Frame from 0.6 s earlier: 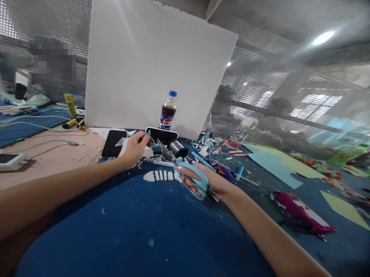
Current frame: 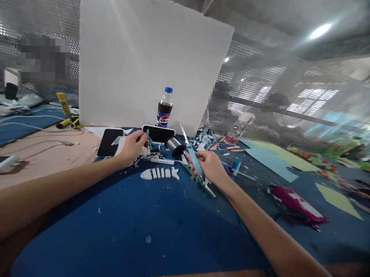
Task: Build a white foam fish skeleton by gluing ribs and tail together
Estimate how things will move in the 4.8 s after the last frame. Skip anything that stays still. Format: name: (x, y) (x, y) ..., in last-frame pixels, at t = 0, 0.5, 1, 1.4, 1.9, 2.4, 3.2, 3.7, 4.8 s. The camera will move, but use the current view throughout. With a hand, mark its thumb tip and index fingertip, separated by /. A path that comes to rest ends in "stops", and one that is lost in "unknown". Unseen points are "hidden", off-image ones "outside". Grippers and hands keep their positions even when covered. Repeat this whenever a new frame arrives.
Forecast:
light blue scissors: (193, 155) (197, 160) (207, 165) stops
teal pen: (147, 135) (149, 136) (159, 140) (166, 147) (168, 149) (173, 153) (168, 157) (171, 158) (175, 166)
small thin white tube: hidden hidden (180, 154) (173, 161) (173, 161) (174, 162) (180, 157) (178, 161) (183, 157)
left hand: (147, 134)/(147, 142) (150, 136)/(148, 145) (160, 138)/(159, 148) (167, 146)/(164, 155) (169, 148)/(167, 158) (173, 153)/(171, 166) (169, 156)/(164, 174) (172, 158)/(165, 176) (177, 165)/(166, 180)
right hand: (183, 155)/(193, 166) (200, 163)/(205, 166) (179, 154)/(177, 168) (173, 160)/(171, 172) (170, 162)/(170, 175) (173, 161)/(180, 173) (181, 157)/(179, 170) (178, 162)/(181, 172) (184, 157)/(191, 171)

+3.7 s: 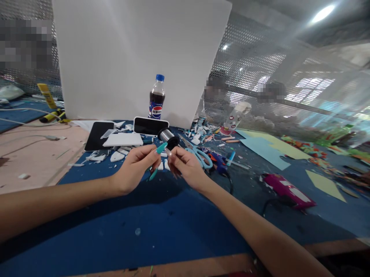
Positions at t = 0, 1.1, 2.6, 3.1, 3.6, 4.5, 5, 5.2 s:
teal pen: (160, 149) (166, 157) (173, 186) hidden hidden hidden hidden hidden
white foam fish skeleton: (162, 165) (162, 165) (163, 176) (158, 179) stops
flat white foam piece: (123, 140) (123, 140) (123, 140) (130, 138) (127, 128) (121, 111) (133, 119) (133, 119)
small thin white tube: (168, 152) (174, 148) (177, 147) (178, 144) (179, 144) (176, 148) (175, 149) (177, 146)
left hand: (161, 149)/(154, 168) (167, 156)/(156, 171) (168, 178)/(165, 166) (123, 141)/(136, 135) unknown
right hand: (168, 153)/(172, 163) (174, 147)/(183, 162) (178, 147)/(181, 158) (179, 146)/(179, 158) (179, 146)/(178, 156) (175, 150)/(175, 161) (175, 150)/(175, 161) (177, 148)/(175, 157)

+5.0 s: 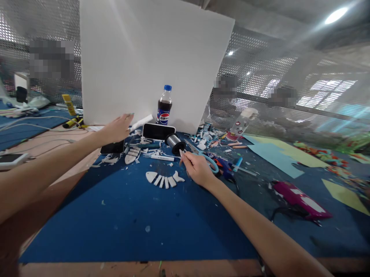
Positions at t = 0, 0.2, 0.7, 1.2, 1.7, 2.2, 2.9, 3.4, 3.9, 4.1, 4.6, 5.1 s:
white foam fish skeleton: (165, 181) (165, 181) (165, 181) (165, 181) (165, 181) (165, 181) (165, 181) (165, 181) (165, 181) (166, 179) (167, 173) (165, 173)
white foam fish skeleton: (132, 155) (132, 155) hidden hidden hidden hidden hidden hidden hidden hidden hidden (135, 170)
shiny spool of thread: (175, 144) (175, 144) (175, 144) (179, 138) hidden hidden (178, 131) stops
small thin white tube: (182, 154) (184, 151) (175, 162) (176, 161) (172, 164) (172, 164) (203, 145) (189, 148) hidden hidden hidden hidden
left hand: (130, 127)/(133, 115) (141, 136)/(141, 129) (157, 149)/(156, 138) (183, 144)/(183, 130) (191, 133)/(193, 128) (187, 137)/(190, 131) (175, 151)/(179, 144) (156, 151)/(161, 148) (141, 154)/(136, 147) (139, 158)/(136, 149) (138, 159)/(135, 153) (144, 157)/(139, 152)
right hand: (181, 155)/(182, 165) (183, 153)/(182, 161) (176, 164)/(177, 171) (176, 164)/(178, 171) (174, 167)/(176, 172) (173, 167)/(174, 171) (203, 145)/(197, 155) (188, 149)/(184, 159) (163, 193)/(163, 173) (168, 188)/(166, 174) (169, 181)/(168, 172) (167, 180)/(167, 170)

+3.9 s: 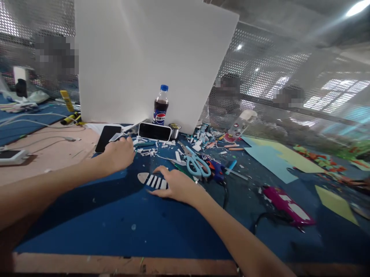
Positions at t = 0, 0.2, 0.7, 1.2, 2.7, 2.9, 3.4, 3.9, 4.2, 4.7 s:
white foam fish skeleton: (155, 182) (156, 180) (157, 174) (155, 174) (152, 179) stops
white foam fish skeleton: hidden hidden hidden (128, 171) (132, 160) stops
white marker with blue tip: hidden hidden hidden hidden hidden (151, 153) (162, 175) (158, 196) (159, 204) (159, 204)
right hand: (151, 194)/(154, 174) (157, 189)/(157, 175) (158, 182)/(159, 173) (157, 181)/(158, 171) (160, 166)/(165, 168) (165, 154)/(166, 165) (166, 158)/(166, 168) (167, 163)/(167, 173) (165, 164)/(167, 175) (170, 159)/(170, 168)

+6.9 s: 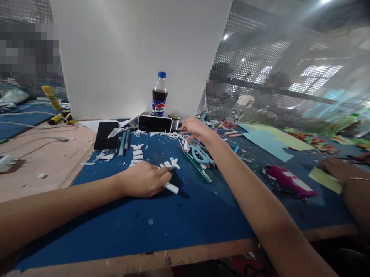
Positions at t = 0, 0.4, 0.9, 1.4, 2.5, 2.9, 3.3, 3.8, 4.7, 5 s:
white marker with blue tip: (172, 188) (161, 158) (169, 173) (170, 165) stops
left hand: (164, 182)/(163, 179) (155, 156)/(154, 151) (163, 167)/(165, 163) (161, 165)/(165, 163) (165, 166)/(164, 165) (159, 158)/(162, 156) (163, 164)/(163, 159) (158, 165)/(164, 165) (148, 168)/(153, 175) unknown

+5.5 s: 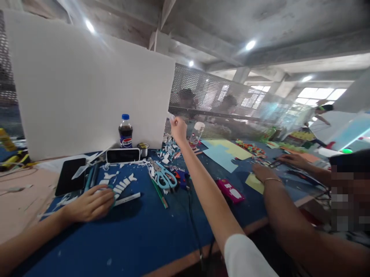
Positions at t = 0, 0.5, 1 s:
teal pen: hidden (93, 168) (109, 149)
clear plastic zip bag: (171, 123) (112, 180) (115, 158)
left hand: (109, 200)/(114, 202) (92, 169)/(96, 158) (106, 146)/(107, 144)
right hand: (170, 121)/(171, 124) (116, 167)/(130, 171) (120, 146)/(138, 154)

